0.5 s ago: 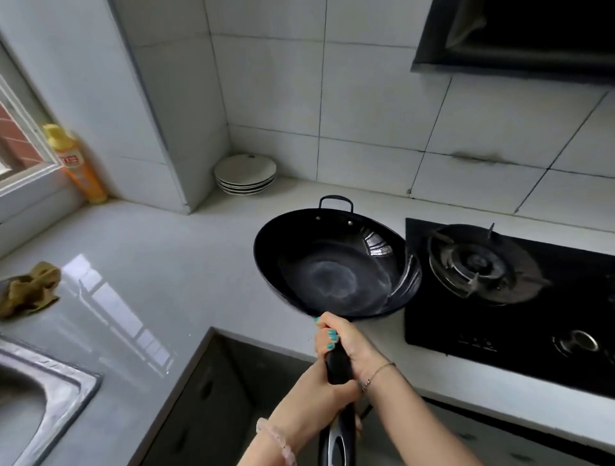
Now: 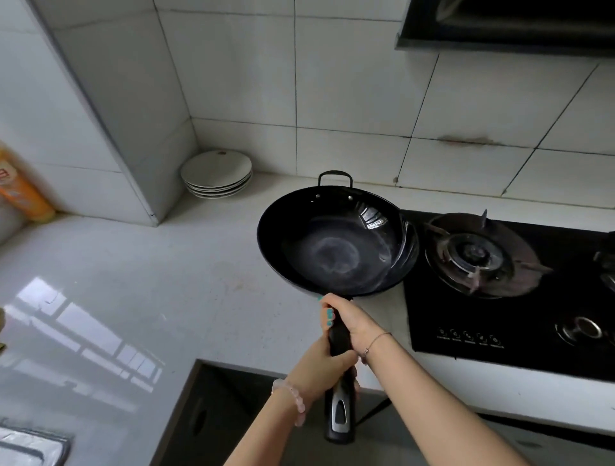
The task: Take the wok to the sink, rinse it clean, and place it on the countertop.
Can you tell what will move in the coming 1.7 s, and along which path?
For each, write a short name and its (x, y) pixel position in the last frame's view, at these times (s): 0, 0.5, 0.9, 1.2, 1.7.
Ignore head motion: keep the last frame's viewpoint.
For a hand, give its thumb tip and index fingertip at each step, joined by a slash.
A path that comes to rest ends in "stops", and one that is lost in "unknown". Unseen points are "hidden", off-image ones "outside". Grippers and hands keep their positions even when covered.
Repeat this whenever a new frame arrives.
black wok with long handle: (337, 244) (343, 218) (345, 208) stops
left hand: (354, 354)/(356, 350) (352, 312)/(351, 313) (348, 298)/(346, 299) (347, 297)/(345, 300) (349, 305)/(345, 305)
right hand: (318, 305)/(332, 311) (324, 276)/(332, 276) (323, 263)/(326, 269) (331, 271)/(331, 275) (339, 274)/(339, 277)

